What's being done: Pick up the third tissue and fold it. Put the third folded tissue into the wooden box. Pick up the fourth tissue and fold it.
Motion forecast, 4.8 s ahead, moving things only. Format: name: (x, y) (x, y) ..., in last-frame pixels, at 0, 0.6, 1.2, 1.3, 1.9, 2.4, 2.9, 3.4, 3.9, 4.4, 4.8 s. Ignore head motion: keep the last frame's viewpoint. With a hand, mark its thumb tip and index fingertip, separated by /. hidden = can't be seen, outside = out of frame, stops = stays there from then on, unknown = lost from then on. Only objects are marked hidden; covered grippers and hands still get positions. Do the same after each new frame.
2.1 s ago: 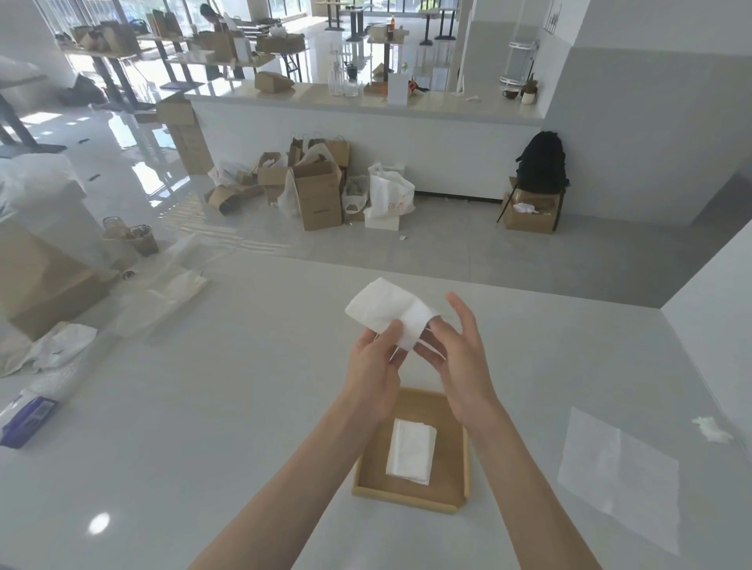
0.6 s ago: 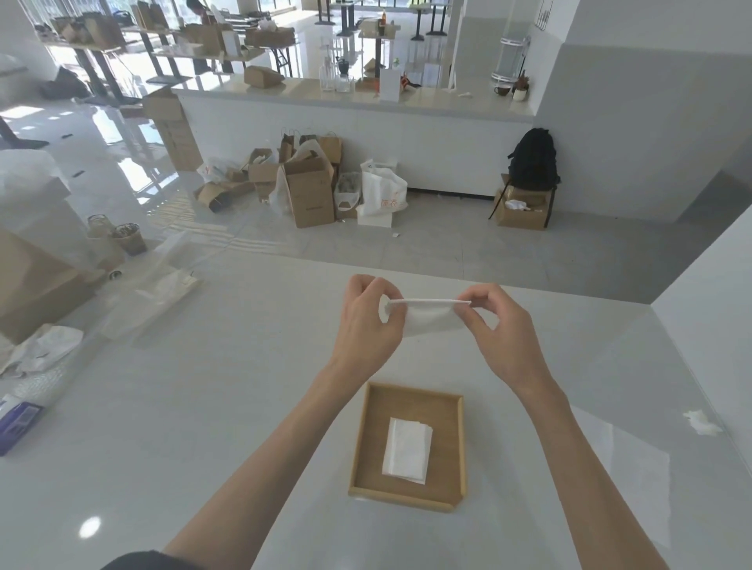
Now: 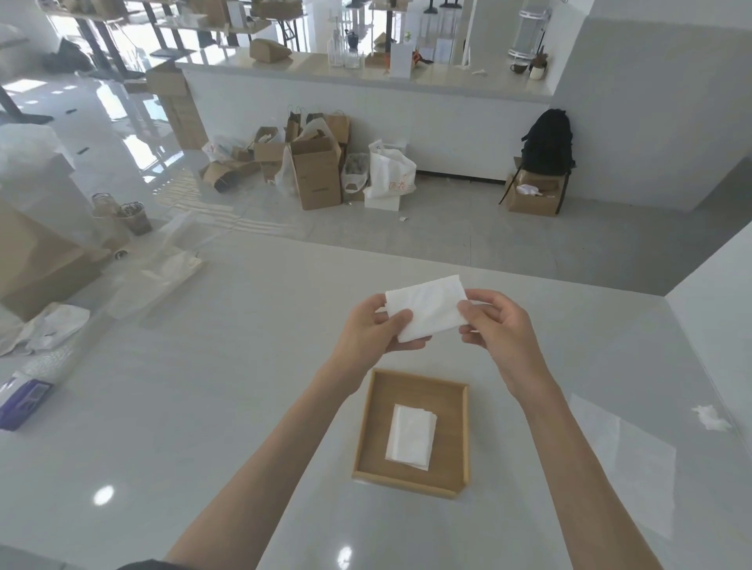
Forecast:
white paper tissue: (427, 307) (419, 404) (412, 440) stops
white paper tissue: (625, 462) (625, 462) (625, 462) (625, 462) (625, 462) (591, 455) (542, 386) (454, 372) (445, 350) (465, 317) (486, 291)
left hand: (406, 313)/(408, 304) (407, 398)/(414, 405) (397, 432)/(393, 435) (404, 438)/(398, 422) (428, 431)/(429, 398) (439, 441)/(432, 409) (525, 354)/(485, 317) (410, 328)/(429, 343) (395, 313)/(412, 321) (416, 292)/(441, 288) (422, 279)/(453, 273)
right hand: (463, 304)/(462, 295) (433, 389)/(433, 385) (429, 421)/(432, 407) (426, 424)/(434, 401) (570, 478)/(586, 474) (585, 461)/(573, 451) (628, 341)/(594, 325) (517, 347)/(516, 312) (507, 320)/(514, 281) (532, 307)/(547, 260) (566, 281)/(572, 262)

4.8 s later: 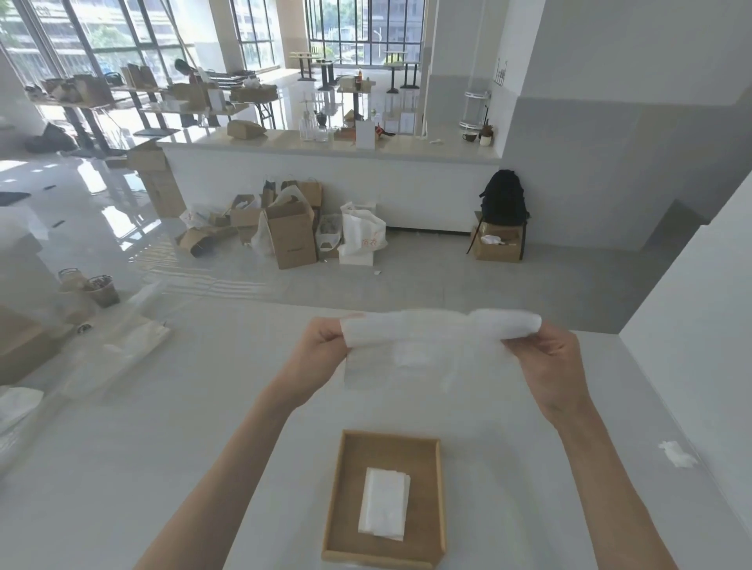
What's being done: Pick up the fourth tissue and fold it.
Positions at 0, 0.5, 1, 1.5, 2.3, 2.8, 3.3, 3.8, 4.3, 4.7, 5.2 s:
white paper tissue: (432, 347) (431, 346) (425, 352) (425, 333) (416, 355) (405, 357) (412, 347) (414, 346) (403, 347) (403, 335) (412, 332)
left hand: (365, 342)/(388, 336) (361, 315)/(374, 289) (351, 301)/(368, 295) (338, 322)/(371, 318) (389, 328)/(412, 326) (375, 329)/(390, 331) (381, 329)/(394, 325) (372, 312)/(387, 316) (374, 314)/(383, 292) (380, 331)/(384, 313) (374, 331)/(389, 318)
right hand: (494, 335)/(491, 319) (485, 333)/(482, 301) (511, 330)/(500, 327) (484, 310)/(482, 286) (442, 281)/(424, 292) (429, 326)/(417, 332) (433, 326)/(425, 316) (457, 317)/(444, 321) (427, 322)/(432, 287) (425, 320)/(423, 297) (433, 324)/(430, 313)

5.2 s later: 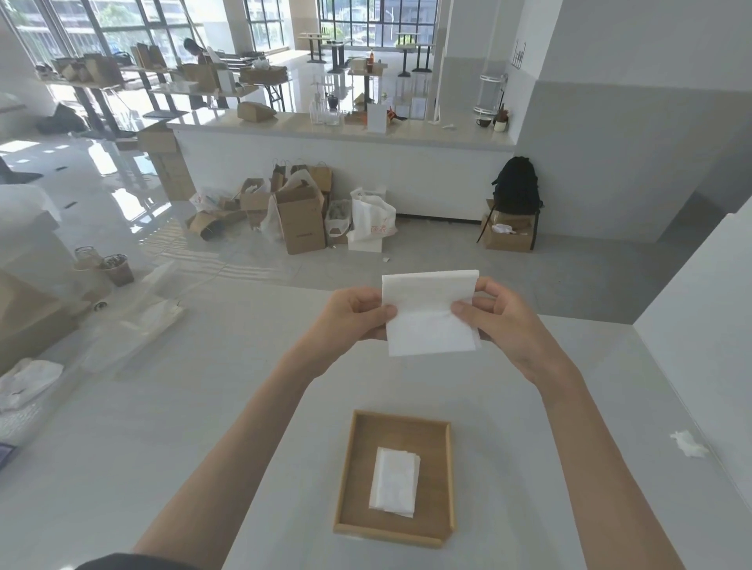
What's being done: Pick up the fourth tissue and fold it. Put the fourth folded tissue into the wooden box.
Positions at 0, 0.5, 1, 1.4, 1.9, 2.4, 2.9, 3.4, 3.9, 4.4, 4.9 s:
white paper tissue: (430, 313) (433, 318) (417, 323) (396, 367) (389, 379) (387, 369) (399, 399) (397, 455) (398, 466) (397, 459) (397, 459)
left hand: (394, 309)/(409, 297) (391, 306)/(404, 300) (388, 316)/(387, 295) (390, 362)/(408, 359) (394, 403)/(412, 361) (387, 400)/(399, 341) (383, 399)/(388, 400) (380, 458)/(383, 455) (381, 471)/(382, 470) (389, 494)/(388, 459) (383, 472)/(374, 463)
right hand: (453, 304)/(451, 293) (460, 314)/(453, 313) (447, 309)/(432, 316) (405, 329)/(397, 316) (398, 374)/(366, 341) (422, 322)/(408, 330) (418, 401)/(417, 384) (413, 470)/(414, 460) (415, 487)/(417, 482) (399, 493)/(414, 455) (420, 464)/(427, 461)

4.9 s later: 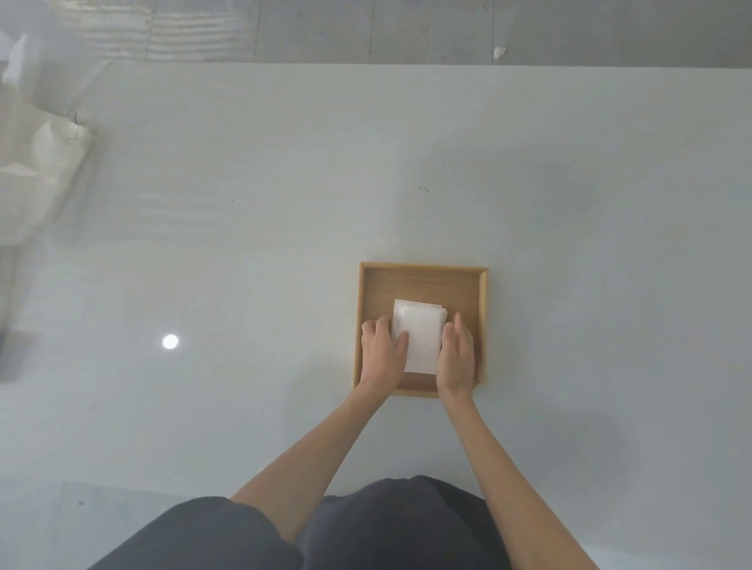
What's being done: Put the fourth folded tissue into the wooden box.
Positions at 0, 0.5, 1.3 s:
left hand: (403, 333)/(392, 319) (392, 328)/(394, 325) (355, 356)/(357, 353)
right hand: (448, 326)/(455, 314) (454, 334)/(456, 320) (486, 361)/(489, 356)

